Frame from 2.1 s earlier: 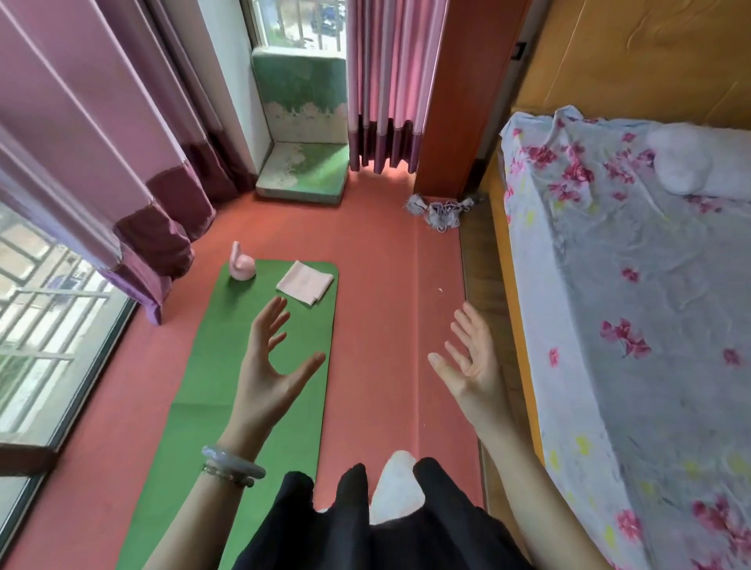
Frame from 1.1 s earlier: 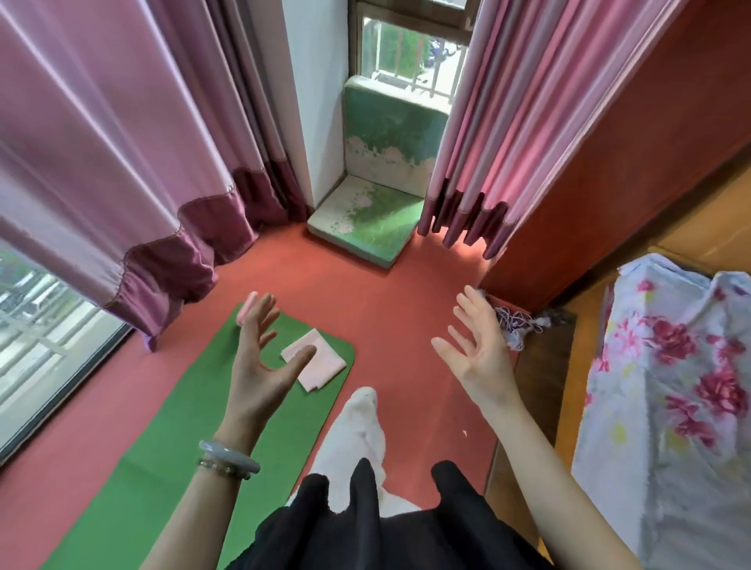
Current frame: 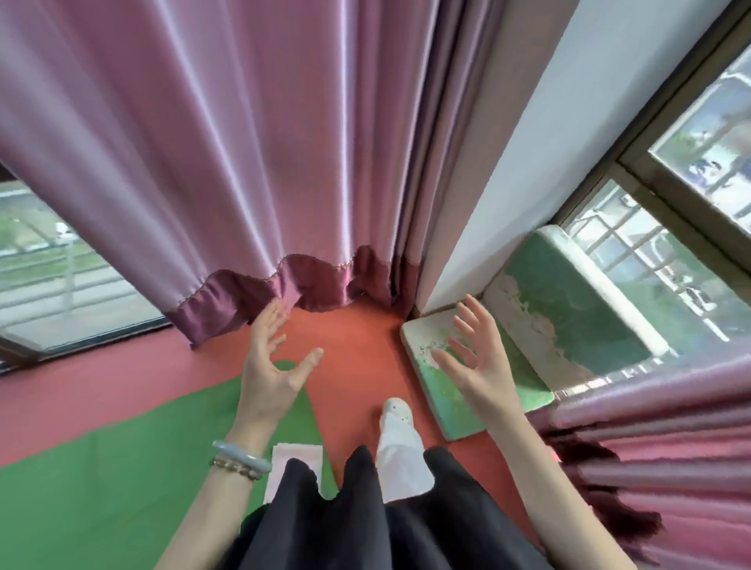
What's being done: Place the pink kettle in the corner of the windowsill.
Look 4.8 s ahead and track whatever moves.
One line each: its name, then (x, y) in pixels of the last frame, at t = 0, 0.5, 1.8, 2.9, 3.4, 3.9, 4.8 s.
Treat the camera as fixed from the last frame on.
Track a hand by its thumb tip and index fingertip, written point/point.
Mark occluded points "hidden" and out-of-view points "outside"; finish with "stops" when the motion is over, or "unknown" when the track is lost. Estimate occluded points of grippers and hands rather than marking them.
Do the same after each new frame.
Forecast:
pink kettlebell: (280, 388) (280, 388) (280, 388) (281, 387) (246, 362) (182, 270) (359, 196)
left hand: (324, 349)/(284, 298) (318, 284)/(258, 271) (239, 369)/(212, 372) (276, 399)/(273, 395) (250, 382)/(242, 373) (154, 267)/(145, 272) (341, 160)/(336, 153)
right hand: (431, 352)/(460, 297) (390, 234)/(377, 191) (243, 307)/(223, 302) (283, 372)/(283, 373) (250, 339)/(246, 342) (184, 229)/(174, 236) (380, 167)/(379, 159)

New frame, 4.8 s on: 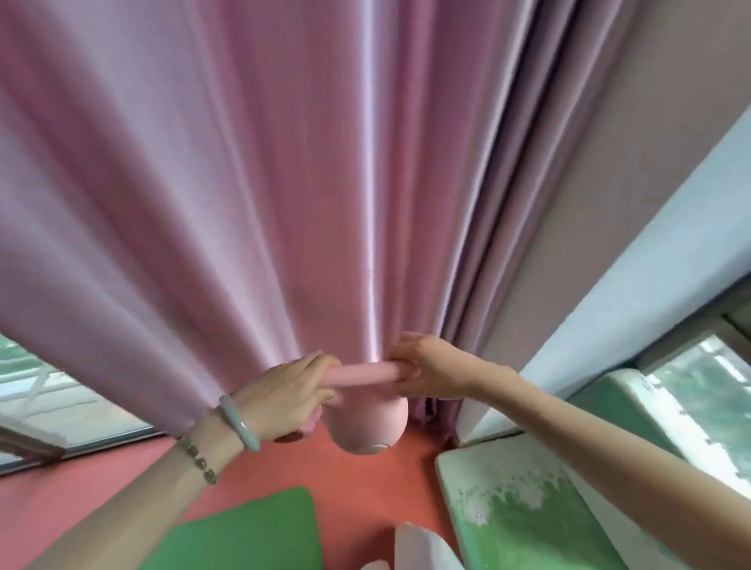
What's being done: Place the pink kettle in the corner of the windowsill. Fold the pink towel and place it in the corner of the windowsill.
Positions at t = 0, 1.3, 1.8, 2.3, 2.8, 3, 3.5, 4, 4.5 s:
pink kettlebell: (366, 409) (620, 440) (591, 459) (552, 459) (544, 462) stops
left hand: (340, 384)/(340, 360) (612, 406)/(625, 407) (584, 428)/(597, 433) (548, 435)/(560, 441) (542, 442)/(549, 446) (542, 440)/(550, 440) (615, 432)/(622, 403) outside outside
right hand: (393, 385)/(393, 369) (666, 456)/(662, 446) (621, 472)/(619, 470) (572, 471)/(570, 465) (563, 474)/(560, 467) (565, 474)/(564, 463) (654, 455)/(675, 435) outside outside

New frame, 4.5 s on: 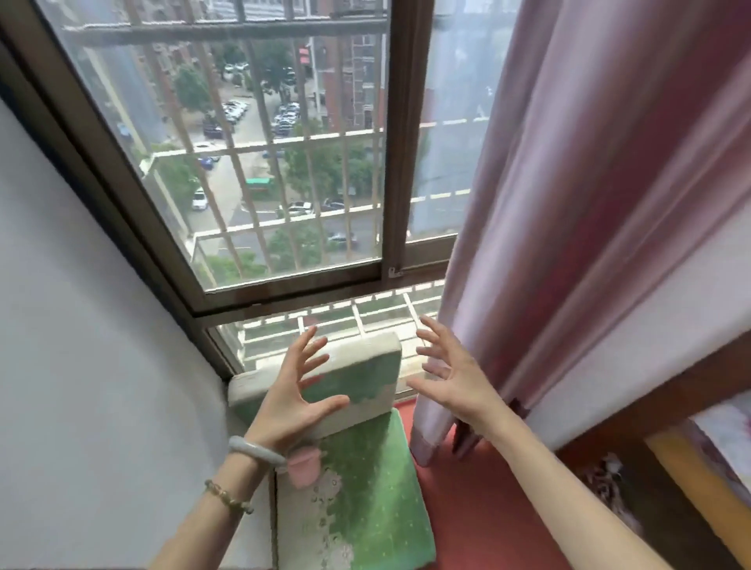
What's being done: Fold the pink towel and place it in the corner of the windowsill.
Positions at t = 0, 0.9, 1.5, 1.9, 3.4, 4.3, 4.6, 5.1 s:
left hand: (354, 400)/(319, 323) outside unknown

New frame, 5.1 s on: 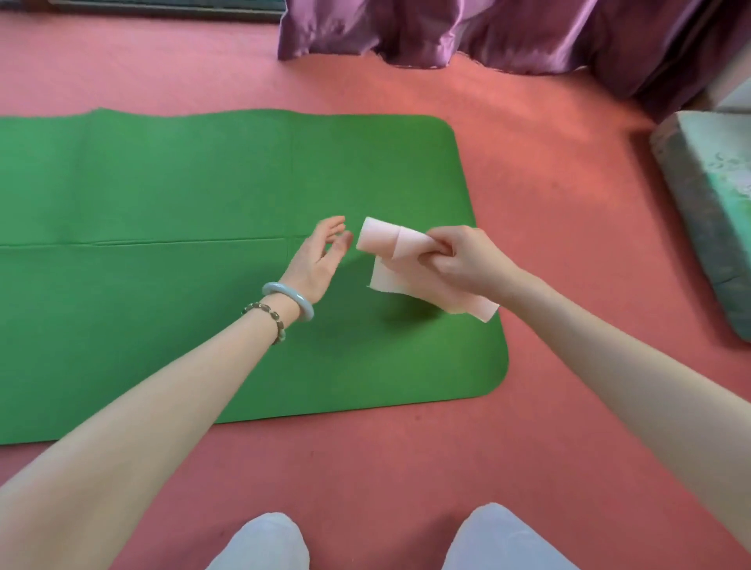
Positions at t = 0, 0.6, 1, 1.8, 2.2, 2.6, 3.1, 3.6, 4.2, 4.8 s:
pink towel: (420, 268) (381, 201) (380, 269) (363, 309) (361, 318) (318, 319) (304, 320) (313, 317) (321, 234) hidden
left hand: (351, 236)/(346, 222) (323, 217)/(346, 237) (333, 284)/(341, 278) (306, 287)/(301, 285) (292, 318)/(282, 306) (282, 321)/(277, 311) (285, 320)/(281, 319) (307, 314)/(299, 314) (269, 293)/(274, 269) unknown
right hand: (434, 255)/(452, 256) (402, 149)/(388, 148) (405, 216)/(389, 208) (425, 315)/(423, 304) (425, 317)/(427, 309) (321, 322)/(323, 305) (355, 301)/(356, 281) (329, 323)/(339, 321) (387, 283)/(379, 260) unknown

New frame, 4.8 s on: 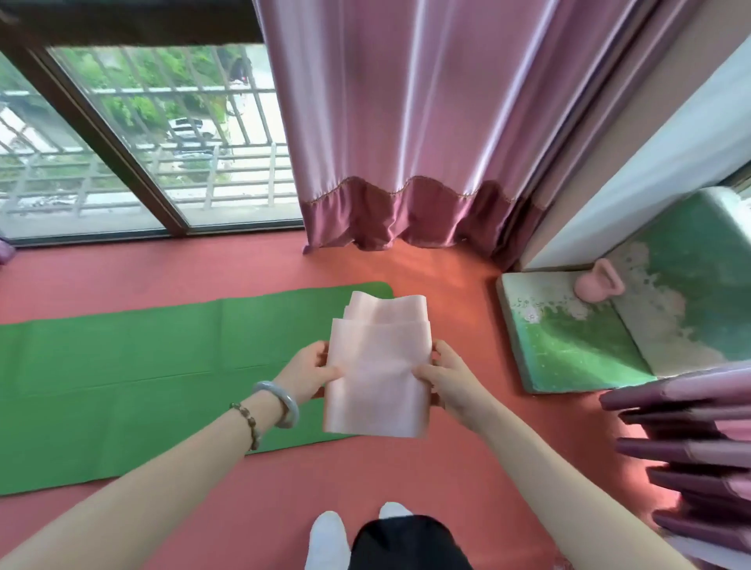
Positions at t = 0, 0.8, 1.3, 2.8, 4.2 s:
pink towel: (378, 368) (709, 312) outside (570, 279) (571, 278)
left hand: (341, 372)/(345, 356) (662, 287)/(678, 268) (722, 231)/(738, 223) (555, 265)/(559, 267) (706, 195)/(708, 182)
right hand: (413, 373)/(411, 353) outside outside (577, 285)/(578, 287) (706, 223)/(734, 221)

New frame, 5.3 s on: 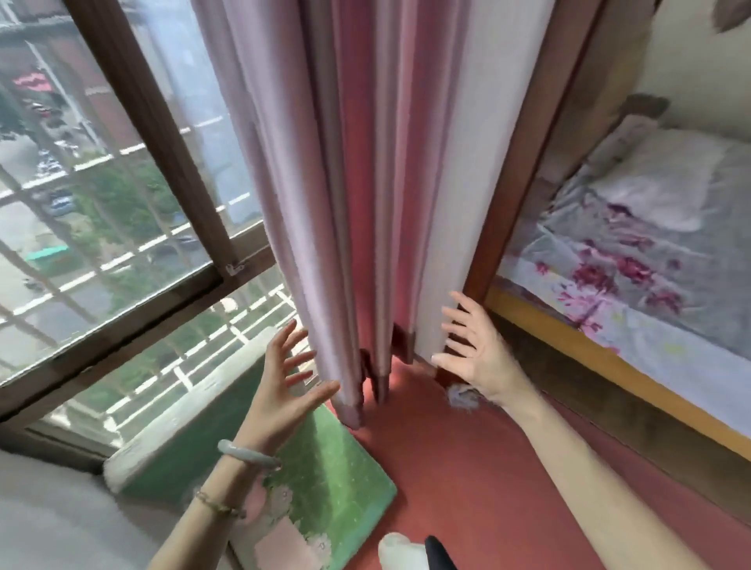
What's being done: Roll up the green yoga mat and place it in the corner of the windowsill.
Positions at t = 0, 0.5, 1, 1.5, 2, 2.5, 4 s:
left hand: (341, 386)/(300, 317) (599, 384)/(566, 306) outside outside outside unknown
right hand: (431, 360)/(445, 295) (699, 429)/outside outside outside outside unknown

